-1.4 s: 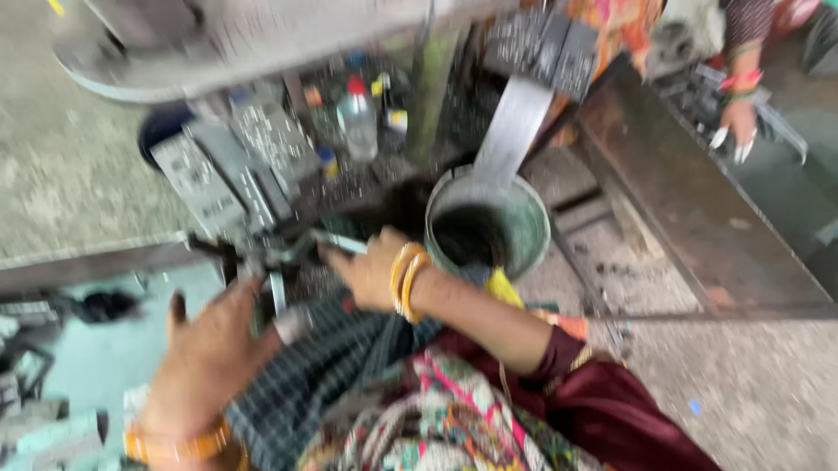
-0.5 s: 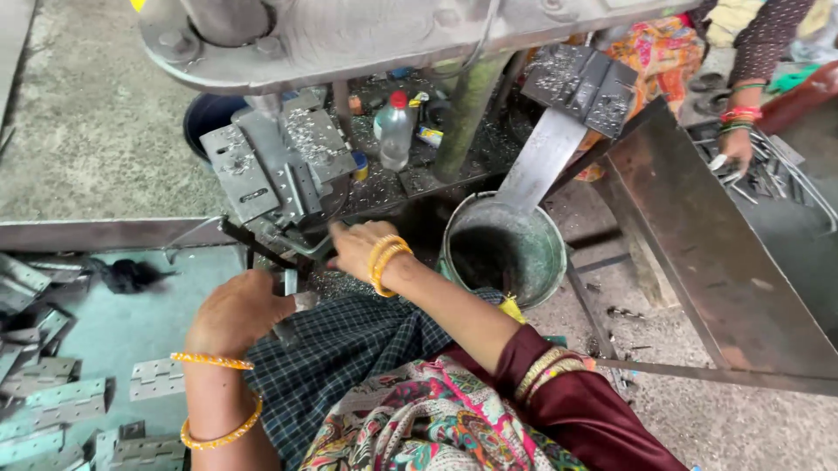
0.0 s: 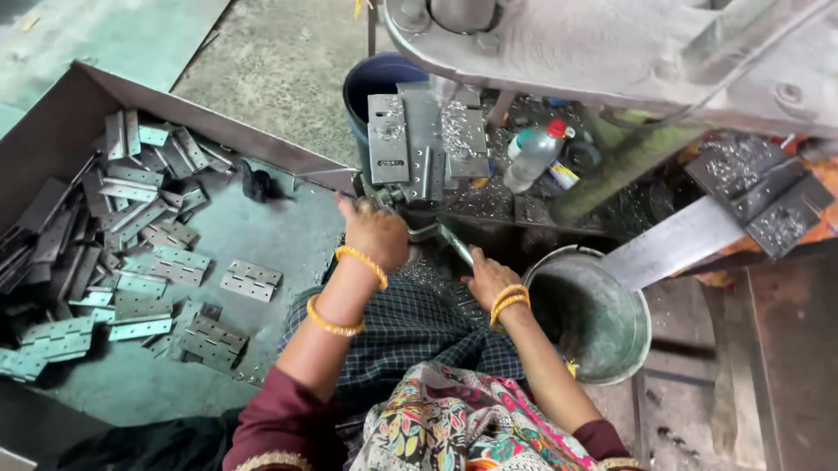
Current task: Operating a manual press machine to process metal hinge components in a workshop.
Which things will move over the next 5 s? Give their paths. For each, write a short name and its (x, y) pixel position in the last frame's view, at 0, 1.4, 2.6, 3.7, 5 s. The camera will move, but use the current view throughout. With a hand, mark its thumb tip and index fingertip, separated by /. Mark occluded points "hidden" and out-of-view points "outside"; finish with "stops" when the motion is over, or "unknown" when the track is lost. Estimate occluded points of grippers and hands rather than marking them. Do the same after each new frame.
steel butt hinge: (426, 174) (419, 136) (417, 115) stops
left hand: (415, 252)/(388, 229) (418, 160)/(414, 153) (415, 149)/(411, 135) (264, 273)/(212, 267) (256, 277)/(240, 265)
right hand: (468, 278)/(476, 248) (465, 272)/(477, 265) (461, 277)/(471, 272) (448, 275)/(459, 245) (457, 271)/(460, 251)

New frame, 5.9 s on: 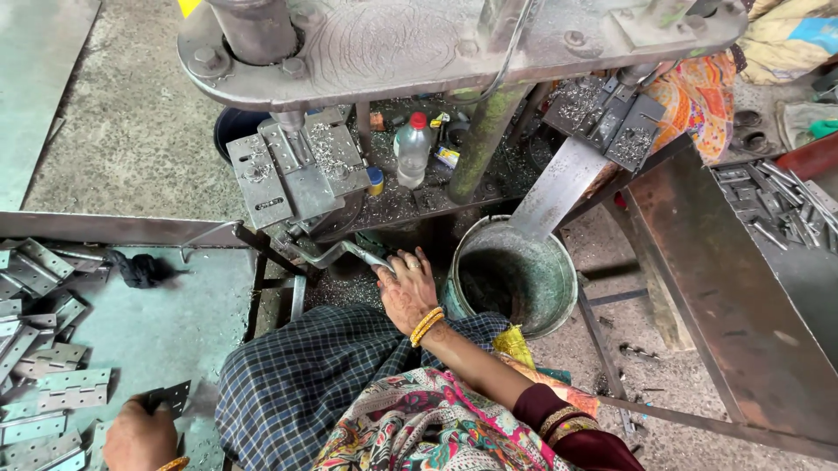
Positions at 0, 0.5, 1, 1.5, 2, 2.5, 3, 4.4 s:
bent metal press lever: (356, 251) (358, 248) (358, 249) (359, 249) (359, 249) (360, 249) (359, 249) (288, 275)
steel butt hinge: (166, 399) (174, 392) (182, 390) (183, 389) (187, 390) (191, 391) (197, 390) (200, 397)
left hand: (165, 403)/(152, 402) (174, 402)/(172, 397) (183, 402)/(181, 388) (187, 402)/(184, 387) (188, 402)/(186, 389) (193, 398)/(190, 390) (199, 398)/(194, 391) (200, 406)/(203, 398)
right hand: (380, 282)/(376, 263) (382, 281)/(377, 263) (382, 280)/(376, 264) (380, 280)/(376, 264) (381, 280)/(376, 263) (384, 278)/(379, 263) (386, 279)/(382, 265) (309, 298)/(284, 168)

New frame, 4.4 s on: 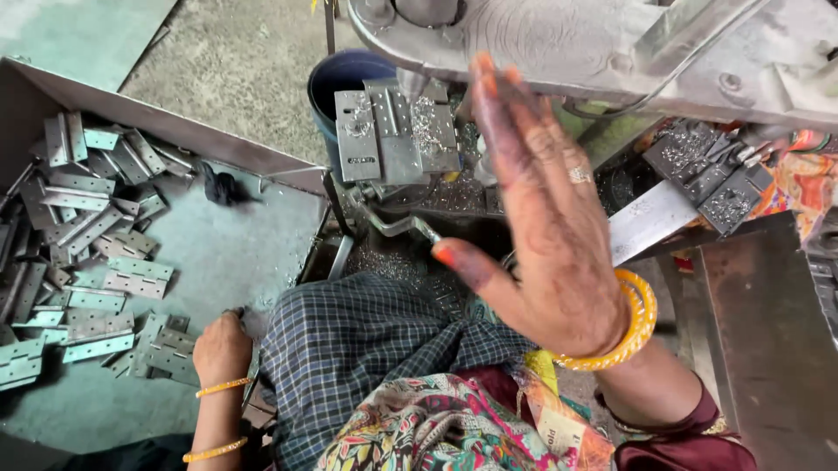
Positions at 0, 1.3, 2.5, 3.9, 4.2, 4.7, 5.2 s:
bent metal press lever: (422, 228) (420, 232) (415, 236) (420, 247) (418, 240) (421, 247) (419, 231)
steel butt hinge: (233, 315) (276, 228) (383, 140) (384, 121) (383, 124) (387, 101) (401, 174)
left hand: (233, 324)/(237, 317) (275, 237)/(275, 219) (389, 171)/(381, 163) (381, 149)/(378, 140) (382, 155)/(377, 150) (385, 137)/(380, 124) (392, 203)/(385, 180)
right hand: (428, 257)/(461, 122) (440, 259)/(447, 245) (432, 267)/(444, 262) (429, 275)/(446, 280) (426, 266)/(443, 268) (429, 277)/(444, 273) (430, 263)/(443, 255)

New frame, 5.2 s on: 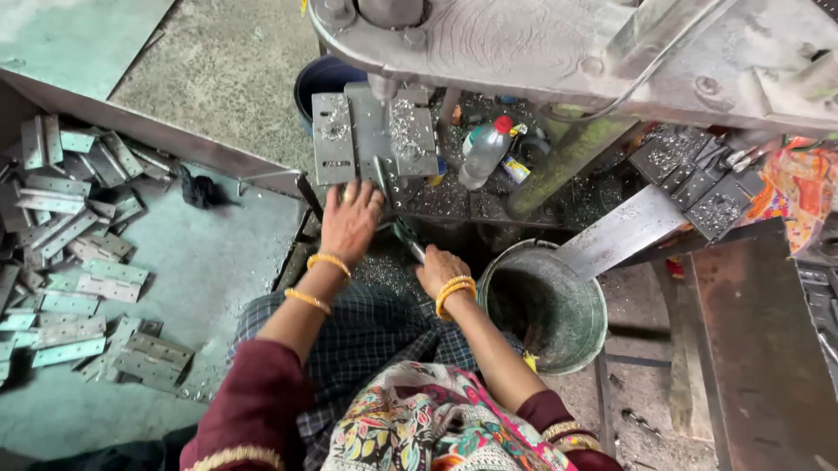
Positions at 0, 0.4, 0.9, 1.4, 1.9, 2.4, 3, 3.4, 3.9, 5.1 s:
bent metal press lever: (406, 237) (403, 240) (405, 242) (407, 244) (411, 246) (408, 248) (409, 243) (391, 227) (408, 227) (394, 227)
steel butt hinge: (381, 179) (372, 145) (366, 155) (366, 144) (366, 126) (365, 106) (365, 104) (363, 116) stops
steel butt hinge: (111, 280) (111, 280) (111, 280) (111, 280) (111, 280) (111, 280) (111, 280) (111, 280) (120, 277) (142, 318)
left hand: (378, 208)/(371, 186) (382, 166)/(382, 167) (377, 178)/(372, 179) (373, 173)/(372, 173) (373, 157)/(371, 159) (375, 144)/(368, 136) (369, 147)/(367, 132) (179, 237)/(135, 231) (166, 283)/(98, 266) (162, 316)/(162, 314)
right hand: (417, 269)/(430, 261) (413, 268)/(429, 263) (410, 271)/(434, 262) (421, 270)/(436, 268) (421, 273)/(439, 270) (418, 277)/(436, 275) (422, 276)/(438, 271) (392, 266)/(405, 242) (305, 309)/(286, 256) (413, 250)/(429, 231)

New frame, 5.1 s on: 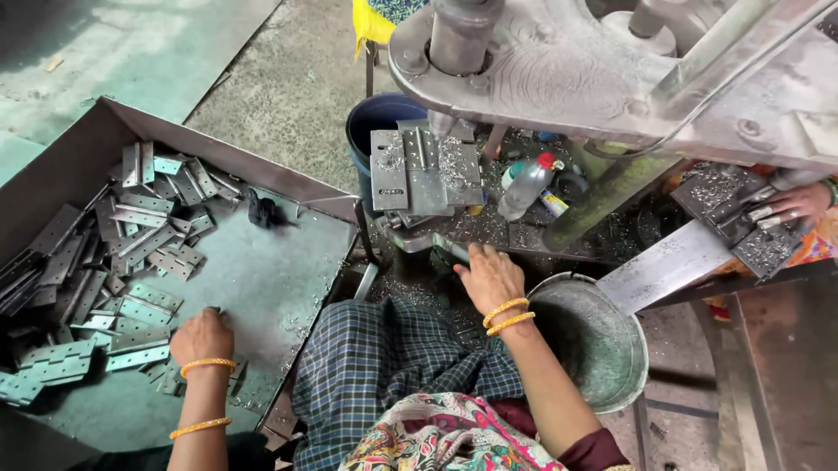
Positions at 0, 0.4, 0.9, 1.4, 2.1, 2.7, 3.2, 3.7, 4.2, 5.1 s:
bent metal press lever: (445, 245) (449, 253) (447, 254) (447, 254) (450, 262) stops
steel butt hinge: (209, 318) (236, 340) (408, 260) (477, 265) (424, 188) (421, 180) (422, 179) (421, 177) (420, 175) (421, 161)
left hand: (216, 320)/(216, 318) (241, 353)/(239, 351) (380, 271)/(377, 247) (447, 283)/(451, 265) (427, 221)/(425, 218) (420, 211)/(419, 212) (422, 210)/(421, 212) (422, 205)/(420, 206) (420, 204)/(417, 211) (415, 187)/(413, 193)
right hand: (455, 269)/(470, 251) (457, 276)/(469, 267) (437, 281)/(434, 260) (483, 268)/(479, 246) (461, 288)/(470, 271) (461, 295)/(473, 293) (458, 294)/(475, 290) (453, 294)/(472, 291) (451, 298)/(471, 296) (462, 297)/(473, 292)

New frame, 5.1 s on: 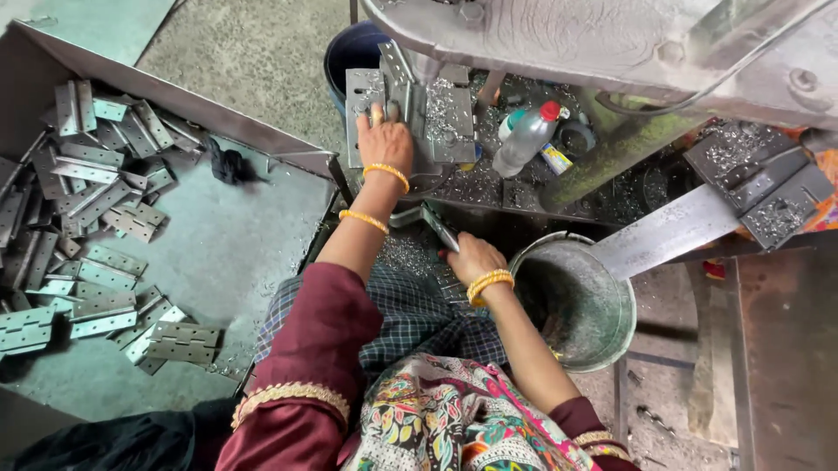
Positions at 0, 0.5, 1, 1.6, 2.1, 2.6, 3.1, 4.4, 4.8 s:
steel butt hinge: (406, 105) (407, 85) (400, 87) (407, 106) (407, 106) (409, 106) (409, 93) (410, 142) (408, 137)
left hand: (400, 136)/(398, 143) (399, 127)/(396, 128) (397, 129)/(393, 132) (374, 122)/(374, 101) (395, 147)/(378, 143) (398, 133)/(387, 135) (405, 130)/(403, 124) (427, 151)/(413, 151) (410, 154)/(401, 150)
right hand: (450, 257)/(461, 252) (442, 257)/(454, 253) (440, 262)/(452, 257) (450, 243)/(462, 237) (447, 245)/(462, 234) (445, 246)/(464, 233) (444, 250)/(462, 234) (442, 252)/(461, 240) (442, 257)/(462, 249)

